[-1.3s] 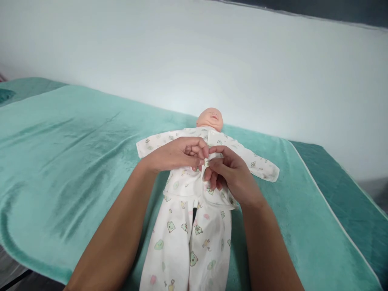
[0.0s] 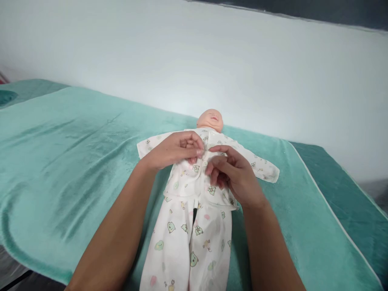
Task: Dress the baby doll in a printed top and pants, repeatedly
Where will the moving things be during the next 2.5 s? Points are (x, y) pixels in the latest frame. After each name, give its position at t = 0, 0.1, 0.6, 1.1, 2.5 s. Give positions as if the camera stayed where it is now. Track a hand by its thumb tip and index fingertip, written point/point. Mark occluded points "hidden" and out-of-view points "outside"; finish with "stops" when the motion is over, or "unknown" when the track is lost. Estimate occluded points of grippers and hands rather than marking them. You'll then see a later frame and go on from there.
left hand: (203, 150)/(202, 148) (191, 142)/(193, 139) (144, 151)/(144, 136) (131, 143)/(136, 134) (159, 288)/(158, 280)
right hand: (215, 155)/(213, 150) (226, 151)/(225, 145) (262, 169)/(266, 161) (274, 176)/(277, 168) (222, 251)/(230, 271)

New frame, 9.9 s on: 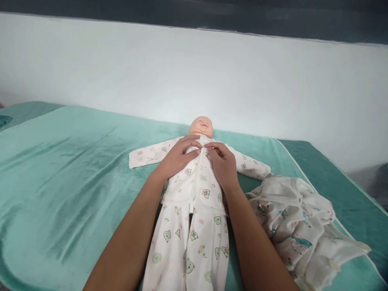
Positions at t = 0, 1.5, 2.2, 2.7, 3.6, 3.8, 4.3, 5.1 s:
white baby top with green print: (198, 174) (196, 175) (196, 176) (198, 175) (166, 167) (166, 176) (166, 169) (168, 170)
left hand: (199, 150)/(203, 150) (198, 171)/(198, 170) (199, 165)/(197, 169) (198, 158)/(190, 163) (162, 142)/(166, 138) (175, 144)/(180, 139) (158, 143)/(162, 141) (156, 141)/(159, 146)
right hand: (210, 148)/(206, 146) (204, 155)/(202, 155) (202, 157)/(200, 155) (211, 153)/(208, 151) (223, 148)/(224, 141) (211, 150)/(210, 142) (227, 150)/(222, 142) (175, 153)/(171, 147)

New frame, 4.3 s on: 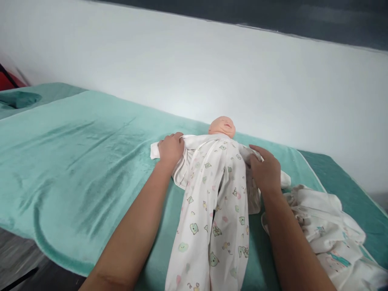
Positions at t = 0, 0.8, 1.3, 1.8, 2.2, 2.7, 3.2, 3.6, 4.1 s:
baby doll: (217, 171) (220, 173) (233, 174) (222, 174) (214, 168) (212, 168) (205, 165) (199, 161) (204, 163)
white baby top with green print: (184, 164) (184, 165) (190, 167) (186, 167) (253, 181) (250, 181) (250, 181) (246, 178) (247, 179)
left hand: (180, 138)/(182, 136) (179, 136)/(178, 141) (175, 139)/(178, 140) (180, 141)/(182, 137) (171, 142)/(173, 136) (239, 150)/(238, 149) (237, 151)/(239, 148) (228, 140)/(233, 136) (232, 145)/(236, 143)
right hand: (251, 154)/(245, 145) (196, 150)/(192, 143) (206, 138)/(203, 136) (197, 135)/(197, 135) (258, 167)/(253, 153) (258, 160)/(257, 154) (264, 163)/(259, 157) (270, 161)/(276, 156) (272, 160)/(279, 156)

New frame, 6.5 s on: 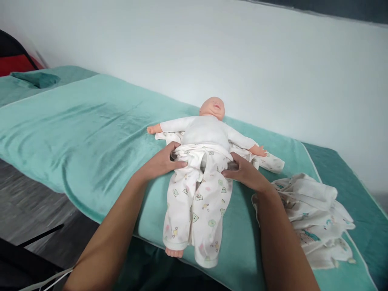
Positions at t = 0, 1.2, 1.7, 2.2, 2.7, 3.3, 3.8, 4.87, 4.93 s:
white baby pants with green print: (198, 198) (197, 198) (198, 206) (201, 202) (203, 195) (204, 236) hidden hidden hidden
left hand: (187, 160)/(182, 152) (188, 174)/(179, 172) (185, 239)/(185, 176) (193, 213)/(193, 185) (190, 195)/(191, 179) (187, 230)/(198, 201) (179, 273)/(180, 235) unknown
right hand: (220, 171)/(222, 163) (219, 182)/(224, 187) (205, 239)/(216, 181) (207, 213)/(218, 194) (215, 199)/(222, 201) (241, 222)/(218, 223) unknown

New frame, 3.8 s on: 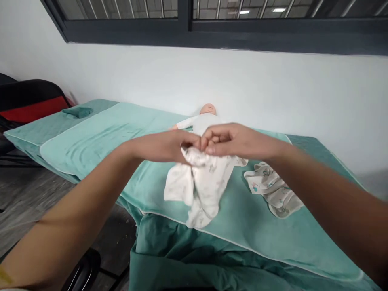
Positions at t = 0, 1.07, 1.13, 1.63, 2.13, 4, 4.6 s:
baby doll: (206, 121) (206, 121) (206, 121) (206, 121) (206, 121) (145, 116) (149, 119)
white baby top with green print: (232, 149) (232, 149) (232, 149) (232, 149) (232, 149) (232, 149) (219, 147)
white baby pants with green print: (203, 179) (173, 148) (173, 149) (178, 122) (181, 164) (184, 166) (182, 178)
left hand: (198, 168)/(197, 158) (152, 99)/(148, 110) (152, 99)/(146, 109) (190, 130)/(188, 121) (176, 153)/(174, 147) (142, 120)/(141, 122) (191, 153)/(195, 153)
right hand: (204, 153)/(204, 151) (197, 133)/(215, 133) (196, 128)/(214, 134) (192, 81)/(183, 88) (195, 144)/(198, 127) unknown

